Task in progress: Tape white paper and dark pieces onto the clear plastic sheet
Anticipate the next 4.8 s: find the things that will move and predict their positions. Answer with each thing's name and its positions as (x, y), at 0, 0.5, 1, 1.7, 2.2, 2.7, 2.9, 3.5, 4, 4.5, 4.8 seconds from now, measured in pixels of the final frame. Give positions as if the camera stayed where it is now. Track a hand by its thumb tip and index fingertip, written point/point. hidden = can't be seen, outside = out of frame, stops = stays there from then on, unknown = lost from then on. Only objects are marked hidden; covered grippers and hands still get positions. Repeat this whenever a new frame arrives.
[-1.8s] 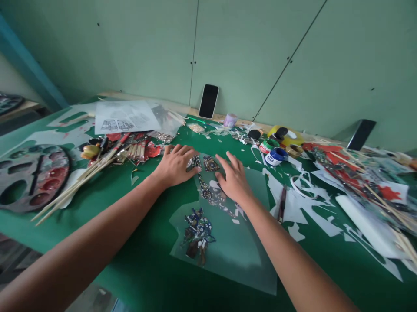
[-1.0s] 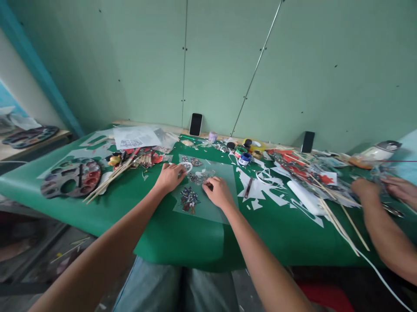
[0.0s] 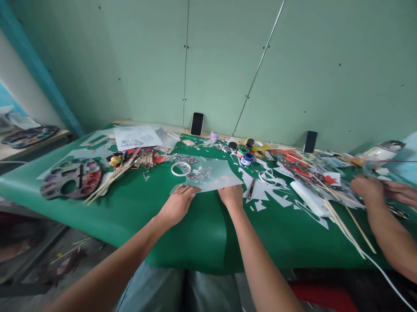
clear plastic sheet with printed figures: (208, 175) (204, 172) (210, 182) (210, 188) stops
white tape roll: (181, 169) (181, 169) (181, 169) (188, 158) (197, 165) stops
left hand: (193, 193)/(201, 192) (191, 192)/(198, 189) (200, 202)/(202, 200) (190, 163)/(191, 164) (200, 170)/(202, 169) (198, 172)/(202, 162) (199, 171)/(202, 162) (200, 170)/(201, 167) (199, 170)/(199, 170) stops
right hand: (220, 183)/(221, 177) (214, 179)/(215, 184) (241, 181)/(243, 183) (204, 169)/(200, 172) (201, 169)/(204, 159) (201, 170)/(202, 170) (200, 170)/(202, 171) (205, 167)/(204, 170) (204, 168)/(203, 170) (203, 167)/(202, 170) (208, 162)/(205, 170)

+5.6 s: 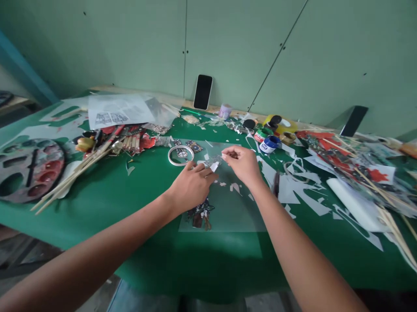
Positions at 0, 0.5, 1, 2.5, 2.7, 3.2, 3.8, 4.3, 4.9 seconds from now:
white tape roll: (180, 155) (180, 155) (180, 155) (184, 156) (187, 145) (199, 138) (194, 137) hidden hidden
small white paper strip: (214, 166) (217, 177) (218, 176) (210, 179) stops
left hand: (207, 182)/(217, 180) (207, 190)/(217, 184) (208, 188)/(218, 179) (183, 164)/(183, 163) (190, 153)/(190, 152) (205, 143)/(206, 143) (201, 144)/(202, 149) (205, 140)/(201, 146) (208, 145)/(209, 144)
right hand: (223, 155)/(222, 155) (220, 165)/(222, 169) (222, 172)/(224, 169) (206, 140)/(204, 145) (199, 140)/(195, 137) (212, 139)/(209, 139) (221, 134)/(218, 138) (207, 141)/(200, 141) (209, 138)/(208, 143)

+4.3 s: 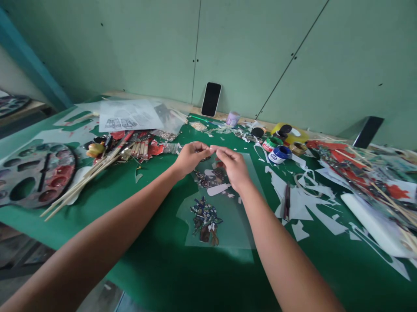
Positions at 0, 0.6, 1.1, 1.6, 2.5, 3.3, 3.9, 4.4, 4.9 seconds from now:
white tape roll: hidden hidden (207, 159) (207, 159) (206, 160) (215, 156) (205, 155) (202, 153) (204, 161)
small white paper strip: (218, 189) (218, 189) (235, 202) (231, 204) (234, 205) stops
left hand: (214, 148)/(210, 154) (218, 154)/(218, 153) (222, 225)/(229, 214) (227, 232)/(230, 214) (213, 177)/(219, 171) (219, 163)/(217, 162) (214, 165)/(214, 162) (210, 162)/(210, 164) (226, 173)/(221, 171)
right hand: (216, 149)/(209, 149) (219, 147)/(217, 151) (231, 181)/(232, 188) (232, 198)/(235, 205) (236, 174)/(233, 177) (221, 161)/(219, 157) (220, 163)/(220, 165) (240, 151)/(234, 157) (224, 175)/(221, 176)

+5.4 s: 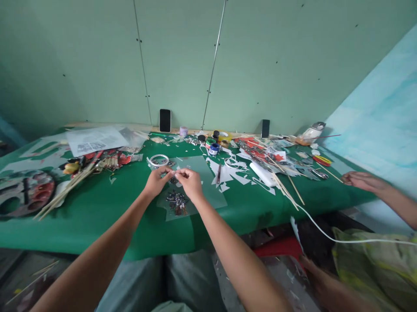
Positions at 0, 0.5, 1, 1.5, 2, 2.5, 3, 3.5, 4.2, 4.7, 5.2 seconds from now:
left hand: (175, 170)/(173, 176) (170, 168)/(170, 172) (179, 197)/(182, 189) (180, 198)/(183, 189) (179, 196)/(183, 188) (177, 187)/(179, 182) (180, 177)/(179, 181) (178, 177)/(179, 178) (175, 186)/(181, 183) (178, 193)/(183, 190) (178, 192)/(183, 190)
right hand: (175, 173)/(174, 175) (231, 165)/(227, 168) (189, 173)/(191, 178) (187, 184)/(189, 188) (185, 185)/(189, 186) (186, 179)/(187, 184) (186, 176)/(185, 180) (187, 174)/(187, 178) (182, 180)/(183, 184) (188, 184)/(189, 188) (187, 184)/(190, 185)

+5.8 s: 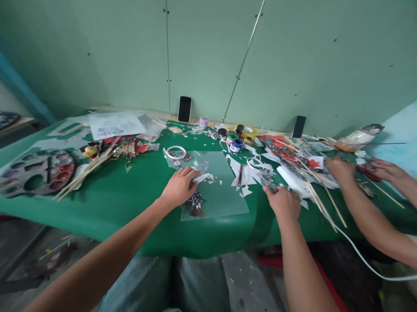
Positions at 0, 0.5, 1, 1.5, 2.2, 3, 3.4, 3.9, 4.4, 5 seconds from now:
long grey patterned cutout: (272, 186) (280, 196) (263, 200) (261, 214) (296, 224) (250, 167) (250, 171) (268, 172) (243, 173) (234, 166)
ornate multicoloured cutout: (266, 176) (266, 176) hidden hidden (267, 188) (225, 164) (228, 163) (228, 165) (233, 175) (219, 159)
left hand: (196, 181)/(200, 176) (194, 179)/(200, 179) (247, 190)/(250, 184) (255, 189)/(254, 179) (263, 195)/(261, 182) (229, 161)/(222, 163) (229, 161)/(223, 166) (230, 163)/(221, 166) (235, 174)/(231, 173) (221, 152)/(218, 161)
right hand: (267, 188)/(277, 189) (282, 183)/(275, 185) (268, 197)/(265, 188) (266, 205)/(261, 207) (295, 230)/(294, 231) (249, 168)/(251, 172) (249, 170)/(252, 172) (265, 168)/(267, 170) (238, 170)/(240, 172) (229, 159)/(229, 162)

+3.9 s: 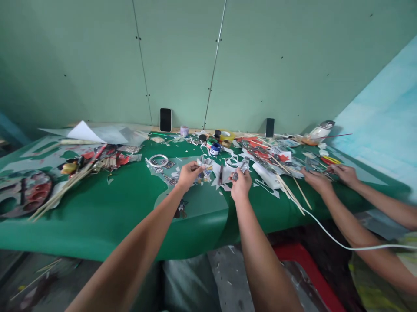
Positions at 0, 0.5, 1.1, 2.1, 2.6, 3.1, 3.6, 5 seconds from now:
long grey patterned cutout: (240, 171) (218, 175) (209, 169) (210, 169) (206, 168) (217, 172) (219, 173) (205, 171)
ornate multicoloured cutout: (204, 169) (209, 177) (198, 164) (193, 154) (197, 153) (199, 152) stops
left hand: (206, 167)/(200, 170) (211, 176)/(209, 176) (197, 158)/(197, 166) (197, 158)/(195, 165) (199, 161)/(195, 170) (198, 160)/(196, 166) (198, 159)/(194, 163) (200, 162)/(195, 171)
right hand: (237, 168)/(240, 169) (214, 173)/(217, 174) (205, 163)/(206, 166) (212, 163)/(211, 162) (205, 165)/(206, 161) (224, 161)/(223, 160) (223, 163)/(225, 158) (239, 160)/(234, 161)

